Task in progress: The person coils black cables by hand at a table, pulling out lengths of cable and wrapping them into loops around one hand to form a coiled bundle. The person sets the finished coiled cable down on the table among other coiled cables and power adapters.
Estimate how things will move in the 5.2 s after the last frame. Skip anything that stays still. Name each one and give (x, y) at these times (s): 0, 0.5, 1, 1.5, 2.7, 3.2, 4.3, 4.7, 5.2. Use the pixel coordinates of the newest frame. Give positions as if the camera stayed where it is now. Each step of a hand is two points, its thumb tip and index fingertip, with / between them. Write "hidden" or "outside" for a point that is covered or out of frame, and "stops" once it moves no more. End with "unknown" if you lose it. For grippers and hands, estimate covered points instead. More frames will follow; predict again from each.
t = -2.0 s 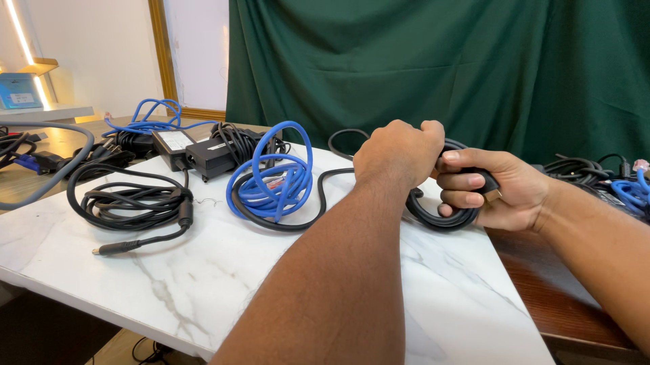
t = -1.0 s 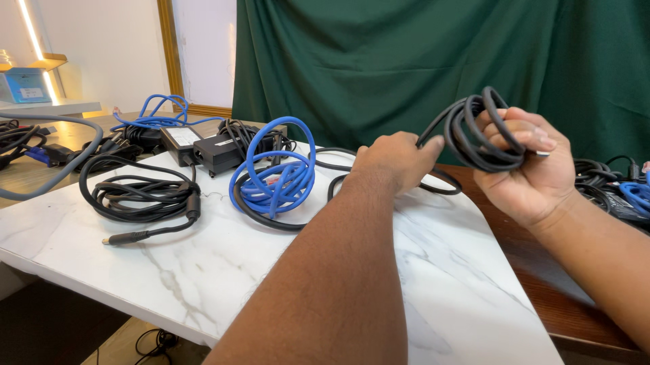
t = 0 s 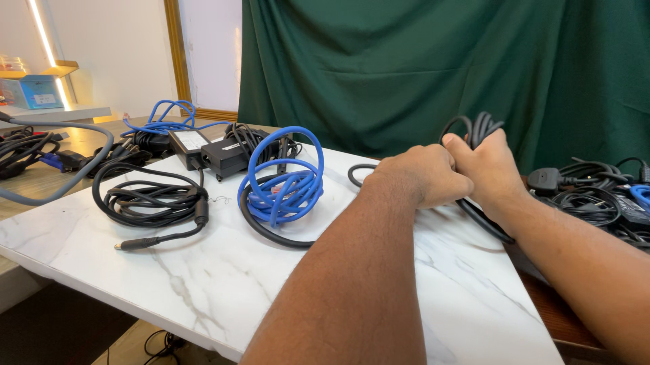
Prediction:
thick black HDMI cable: (475, 142) (458, 178) (446, 187) (442, 189) (442, 193) (458, 186) (493, 195) (507, 139) (455, 194)
left hand: (451, 192)/(448, 187) (409, 155)/(411, 151) (399, 138)/(404, 134) (404, 113)/(409, 114) (393, 151)/(391, 145) (385, 154)/(391, 152) (422, 166)/(402, 172) (402, 131)/(381, 178) (433, 116)/(456, 87)
right hand: (447, 137)/(459, 154) (448, 159)/(449, 177) (432, 144)/(439, 176) (432, 118)/(440, 177) (441, 158)/(452, 185) (482, 145)/(479, 167) (529, 145)/(534, 172) (557, 117)/(563, 136) (480, 152)/(481, 174)

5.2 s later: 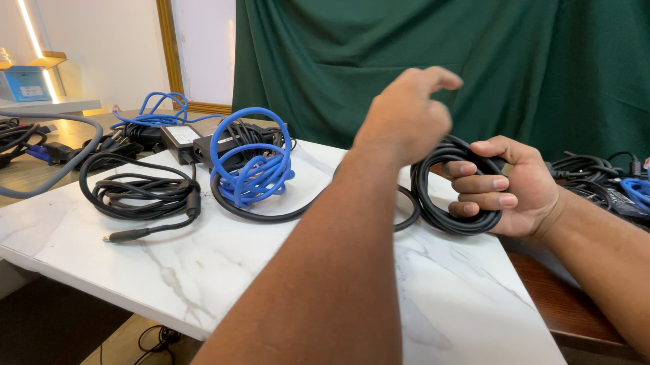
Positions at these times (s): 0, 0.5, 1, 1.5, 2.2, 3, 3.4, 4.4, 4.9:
thick black HDMI cable: (453, 188) (458, 198) (460, 197) (470, 205) (466, 167) (479, 100) (483, 131) (467, 166) (498, 122)
left hand: (431, 108)/(455, 79) (506, 130)/(475, 165) (460, 125)/(459, 168) (468, 137)/(465, 171) (456, 113)/(457, 149) (416, 95)/(405, 86) (447, 174)/(446, 158) (449, 91)/(462, 122) (463, 181)/(458, 185)
right hand: (478, 145)/(479, 167) (478, 140)/(476, 160) (476, 144)/(481, 167) (489, 138)/(497, 178) (502, 127)/(504, 143) (532, 65)/(543, 89) (520, 106)/(515, 111) (506, 127)/(510, 143) (546, 88)/(541, 102)

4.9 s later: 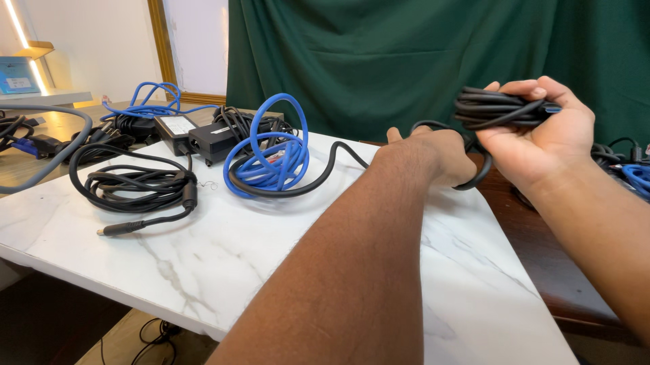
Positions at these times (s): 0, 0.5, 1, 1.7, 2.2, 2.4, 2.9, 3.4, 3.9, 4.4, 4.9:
thick black HDMI cable: (498, 109) (500, 97) (514, 91) (482, 116) (506, 104) (499, 120) (465, 143) (442, 155) (442, 162) (450, 182) (516, 111)
left hand: (462, 170)/(457, 175) (447, 124)/(454, 134) (478, 95)/(465, 97) (408, 27)/(435, 40) (431, 143)/(437, 146) (451, 176)/(456, 180) (421, 122)/(427, 118) (411, 109)/(416, 103) (402, 111)/(407, 107) (423, 129)/(420, 123) (474, 160)/(471, 168)
right hand: (547, 74)/(541, 89) (547, 69)/(537, 82) (561, 71)/(566, 85) (530, 93)/(539, 118) (552, 77)/(554, 93) (535, 87)/(531, 96) (447, 125)/(447, 136) (433, 127)/(450, 153) (442, 130)/(458, 166) (491, 140)/(498, 165) (571, 77)/(564, 104)

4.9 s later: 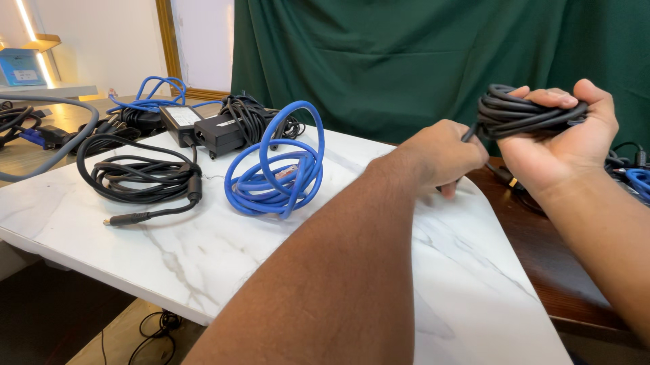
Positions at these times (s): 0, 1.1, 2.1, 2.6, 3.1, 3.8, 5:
thick black HDMI cable: (523, 114) (457, 172) (460, 167) (451, 172) (469, 157) (481, 143) (464, 161)
left hand: (479, 162)/(475, 169) (479, 93)/(420, 115) (454, 77)/(436, 131) (446, 97)/(432, 145) (434, 104)/(442, 139) (406, 123)/(419, 132) (428, 98)/(468, 152)
right hand: (579, 81)/(571, 108) (485, 112)/(491, 151) (494, 116)/(497, 141) (488, 124)/(469, 151) (513, 126)/(494, 138) (527, 117)/(510, 128) (503, 136)/(484, 145)

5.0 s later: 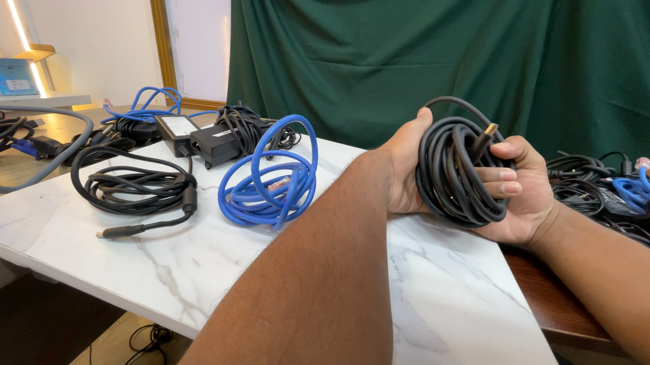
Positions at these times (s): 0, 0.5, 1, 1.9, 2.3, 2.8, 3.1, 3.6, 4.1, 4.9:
thick black HDMI cable: (459, 170) (457, 164) (445, 167) (428, 169) (430, 173) (440, 175) (436, 177) (444, 172) (466, 170) (474, 167)
left hand: (423, 108)/(463, 161) (451, 144)/(451, 158) (437, 149)/(446, 156) (423, 145)/(425, 153) (421, 141)/(430, 152) (435, 152)/(431, 160) (427, 156)/(426, 162) (435, 139)/(399, 141) (473, 133)/(458, 112) (487, 108)/(483, 109)
right hand: (497, 146)/(479, 155) (481, 141)/(453, 146) (476, 132)/(450, 144) (439, 162)/(431, 146) (438, 158)/(425, 152) (457, 144)/(446, 150) (456, 142)/(447, 152) (482, 134)/(475, 135) (502, 123)/(486, 128) (508, 119)/(498, 132)

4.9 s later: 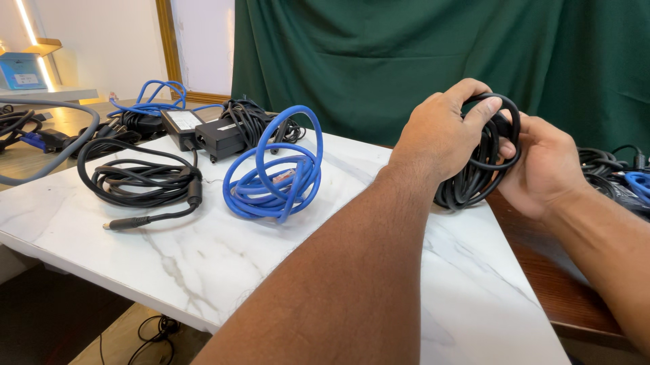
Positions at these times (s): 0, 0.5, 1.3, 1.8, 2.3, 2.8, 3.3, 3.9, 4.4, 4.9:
thick black HDMI cable: (477, 160) (468, 164) (464, 163) (464, 164) (472, 167) (457, 166) (447, 170) (439, 183) (434, 190) (441, 189)
left hand: (492, 100)/(487, 101) (470, 100)/(466, 100) (482, 122)/(464, 87) (495, 126)/(487, 119) (492, 112)/(484, 109) (471, 91)/(458, 81) (427, 86)/(417, 96) (408, 120)/(399, 127) (367, 125)/(362, 127) (434, 128)/(432, 141)
right hand: (513, 112)/(503, 125) (494, 107)/(477, 124) (509, 101)/(483, 115) (508, 93)/(495, 113) (510, 105)/(478, 110) (474, 114)/(458, 102) (450, 135)/(445, 115) (436, 171)/(427, 147) (440, 186)/(414, 160) (444, 184)/(418, 162)

